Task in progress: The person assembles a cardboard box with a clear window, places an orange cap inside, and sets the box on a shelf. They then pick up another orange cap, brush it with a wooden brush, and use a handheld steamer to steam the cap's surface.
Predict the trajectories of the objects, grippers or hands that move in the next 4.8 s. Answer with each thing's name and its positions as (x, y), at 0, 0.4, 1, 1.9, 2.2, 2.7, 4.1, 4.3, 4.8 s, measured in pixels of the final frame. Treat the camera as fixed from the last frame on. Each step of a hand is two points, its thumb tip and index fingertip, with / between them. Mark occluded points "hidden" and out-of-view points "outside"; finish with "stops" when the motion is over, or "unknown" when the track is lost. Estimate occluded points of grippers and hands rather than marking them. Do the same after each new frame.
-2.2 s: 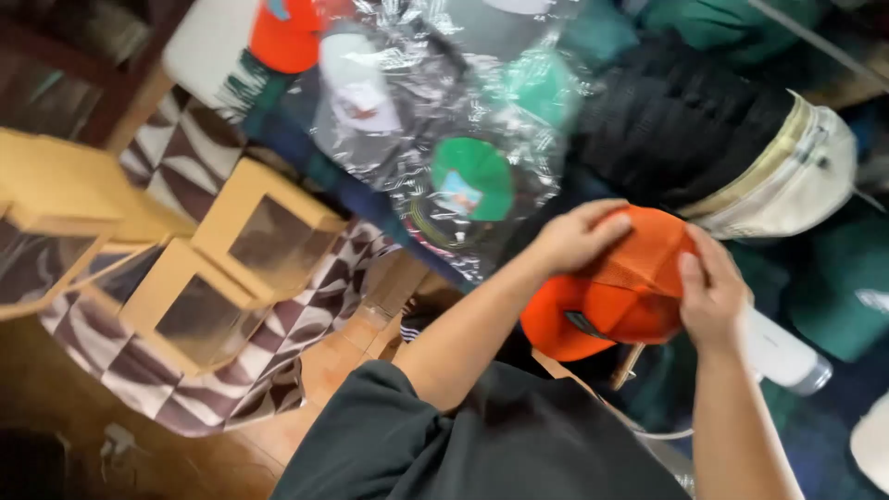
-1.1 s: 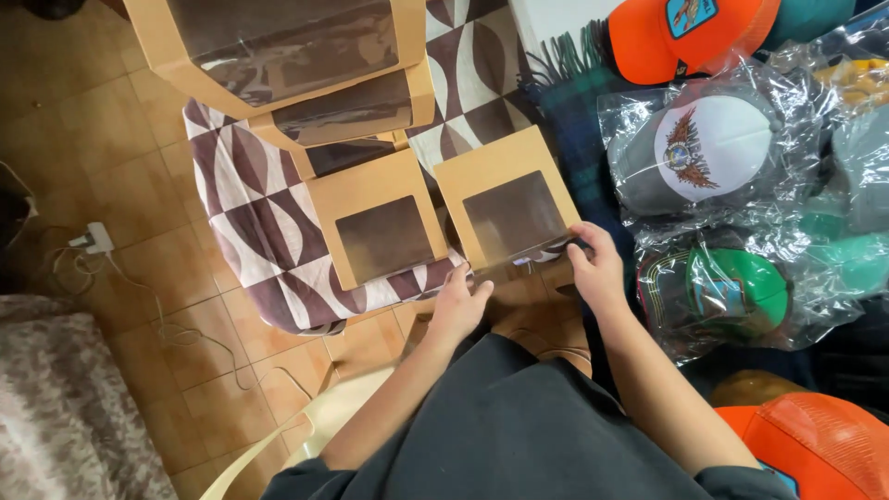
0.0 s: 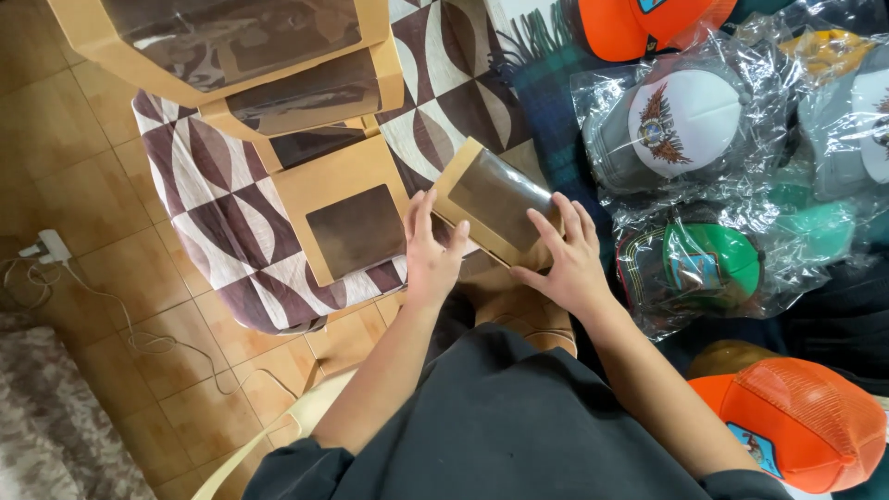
small cardboard box with clear window: (495, 206) (487, 214) (491, 211) (490, 216) (496, 214) (493, 215) (519, 235) (514, 233) (527, 257)
left hand: (464, 225)/(432, 189) (481, 242)/(454, 209) (478, 242)/(460, 227) (484, 245)/(464, 232) (477, 245)/(464, 230) (469, 248)/(467, 230) (466, 265)/(449, 230) (478, 270)/(429, 196) (474, 229)/(447, 221)
right hand: (512, 269)/(532, 209) (489, 264)/(514, 213) (492, 259)/(510, 216) (490, 261)/(512, 218) (484, 255)/(512, 210) (481, 245)/(515, 189) (580, 292)/(592, 253) (561, 279)/(576, 242) (573, 255)/(572, 236)

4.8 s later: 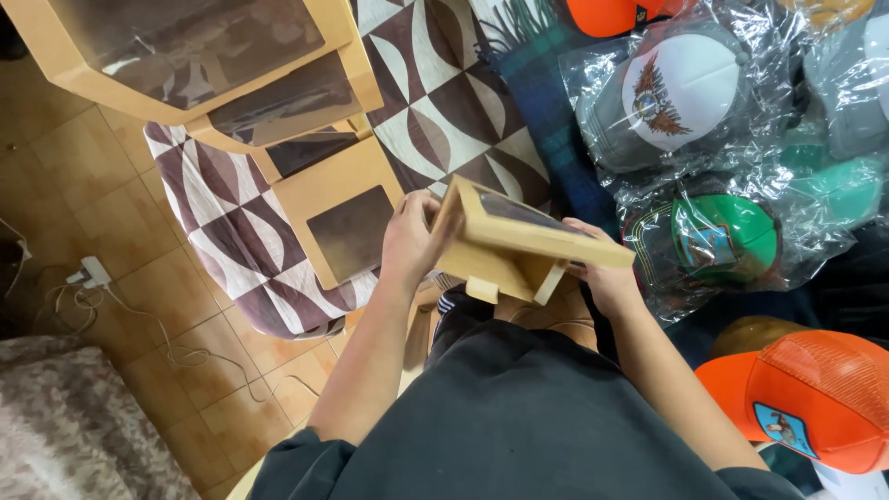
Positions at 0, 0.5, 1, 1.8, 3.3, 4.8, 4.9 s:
small cardboard box with clear window: (514, 243) (516, 233) (511, 233) (520, 251) (506, 224) (494, 202) (492, 198)
left hand: (464, 220)/(439, 215) (468, 199)/(465, 214) (460, 211)/(456, 230) (465, 215)/(456, 227) (457, 229)/(470, 184) (432, 227)/(423, 225) (436, 231)/(428, 226)
right hand: (571, 239)/(570, 220) (581, 212)/(565, 223) (573, 215)/(569, 224) (579, 215)/(586, 215) (551, 233)/(564, 181) (573, 205)/(583, 192) (564, 221)/(576, 207)

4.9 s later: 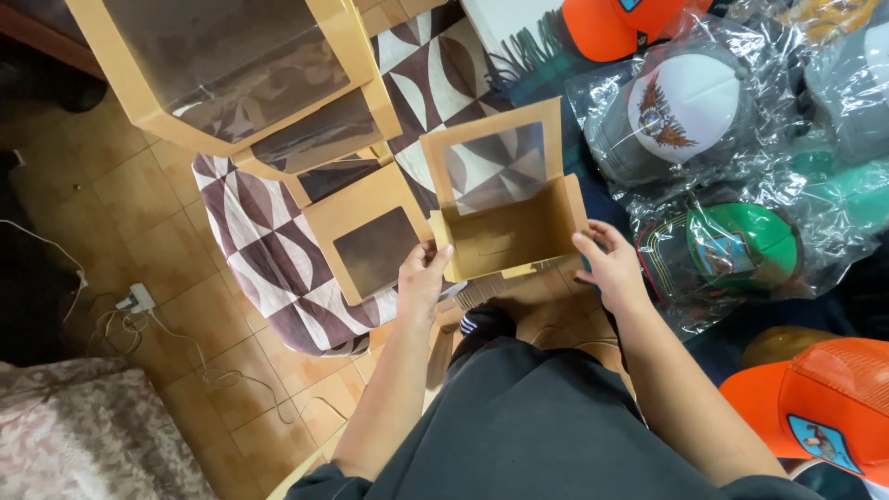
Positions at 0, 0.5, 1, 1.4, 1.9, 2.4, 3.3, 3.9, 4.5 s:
small cardboard box with clear window: (504, 215) (489, 202) (488, 200) (471, 213) (371, 216) (365, 221) (511, 257) stops
orange mesh cap with blue turtle patch: (820, 406) (820, 406) (820, 406) (820, 406) (820, 406) (820, 406) (820, 406) (826, 405) (855, 418)
left hand: (450, 247)/(444, 243) (447, 258)/(443, 261) (456, 272)/(451, 262) (410, 311)/(408, 284) (316, 289)/(317, 288) (304, 292)/(301, 290) (853, 418)/(869, 411) (888, 384)/(858, 353) (887, 382)/(872, 353)
right hand: (574, 234)/(586, 221) (563, 220)/(572, 204) (553, 208)/(567, 199) (571, 246)/(574, 223) (462, 226)/(464, 214) (454, 238)/(457, 223) outside (848, 465)/(873, 441) outside

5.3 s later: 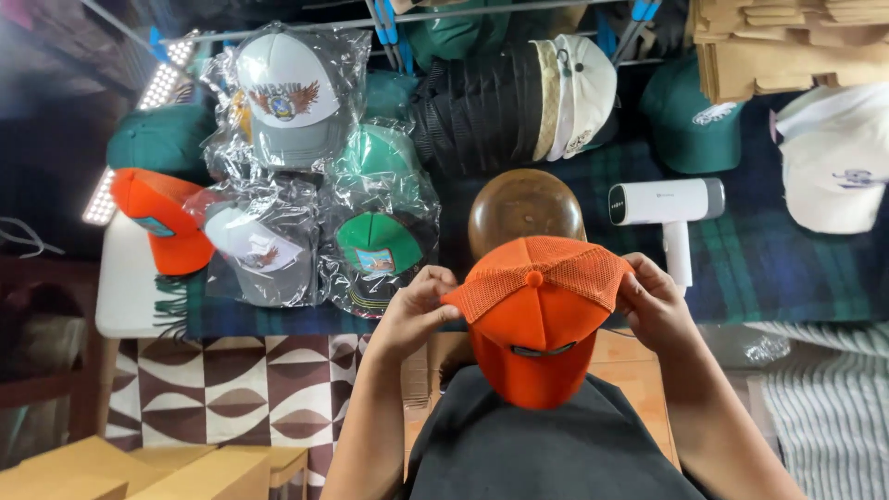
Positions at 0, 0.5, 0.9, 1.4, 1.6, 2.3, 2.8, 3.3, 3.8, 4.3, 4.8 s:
orange mesh cap with blue turtle patch: (536, 312) (518, 326) (518, 313) (519, 336) (518, 297) (527, 280) (536, 267) (535, 265) (531, 268) (531, 267) (533, 285)
left hand: (462, 314)/(456, 307) (457, 300)/(455, 288) (462, 281)/(458, 264) (457, 310)/(457, 299) (467, 266)/(462, 252) (498, 244)/(465, 242) (556, 223)/(472, 220) (510, 216)/(462, 211) (461, 207)/(472, 190) (468, 205)/(480, 187) (452, 223)/(469, 228)
right hand: (622, 273)/(608, 272) (592, 305)/(586, 297) (588, 275)/(577, 269) (586, 294)/(579, 290) (581, 254)/(576, 251) (582, 240)/(577, 240) (594, 212)/(586, 196) (584, 188)/(556, 176) (577, 178)/(541, 172) (572, 175)/(540, 169) (576, 186)/(558, 191)

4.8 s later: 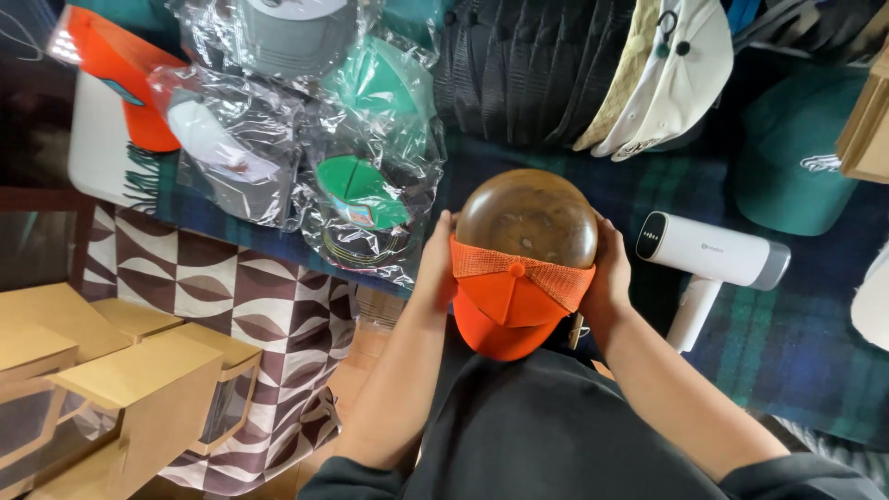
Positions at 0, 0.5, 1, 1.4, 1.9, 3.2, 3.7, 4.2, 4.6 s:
orange mesh cap with blue turtle patch: (514, 297) (525, 322) (545, 314) (543, 318) (489, 343) (278, 406) (327, 347) (315, 348) (306, 347)
left hand: (445, 205)/(467, 210) (441, 275)/(480, 269) (463, 258)/(501, 267) (448, 291)/(492, 289) (391, 317)/(438, 316) (202, 403)/(231, 380) (246, 367)/(275, 340) (260, 367)/(291, 345) (273, 359)/(294, 332)
right hand: (603, 216)/(583, 207) (614, 278)/(582, 268) (639, 257)/(610, 266) (620, 248)/(594, 260) (561, 265)/(534, 270) (301, 378)/(288, 361) (441, 272)/(423, 269) (392, 340)/(381, 332) (376, 382)/(353, 378)

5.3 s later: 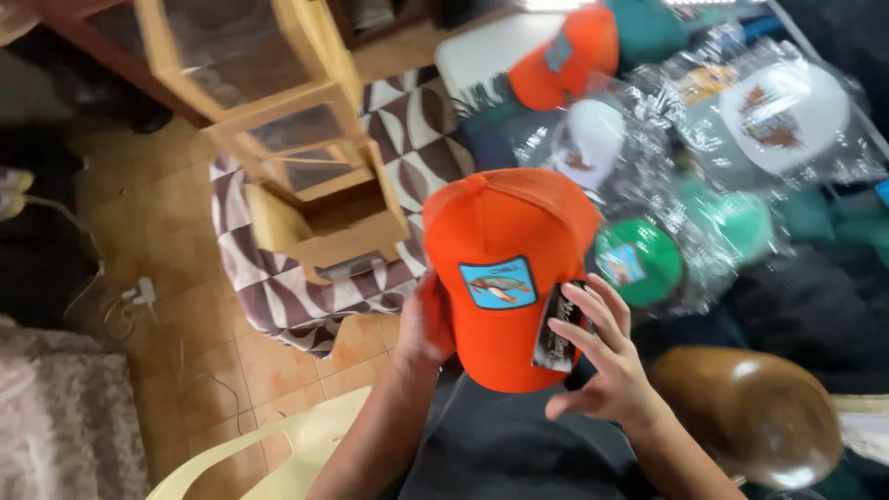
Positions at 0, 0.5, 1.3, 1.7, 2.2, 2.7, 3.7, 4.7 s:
small cardboard box with clear window: (320, 201) (320, 201) (320, 201) (345, 177) (347, 182) (365, 198) (358, 199) (361, 213)
orange mesh cap with blue turtle patch: (508, 275) (365, 218) (317, 167) (309, 183) (305, 189) (320, 209) (304, 203) (322, 204)
left hand: (440, 264)/(460, 256) (290, 232)/(313, 217) (262, 222)/(258, 201) (272, 225)/(277, 207) (270, 232)/(281, 229) (277, 235)/(283, 217) (272, 234)/(275, 207) (330, 228)/(333, 217)
right hand: (549, 416)/(551, 324) (412, 239)/(411, 206) (355, 167)/(359, 177) (350, 183)/(339, 164) (343, 191)/(328, 173) (357, 219)/(345, 207) (347, 195)/(330, 184) (387, 216)/(395, 173)

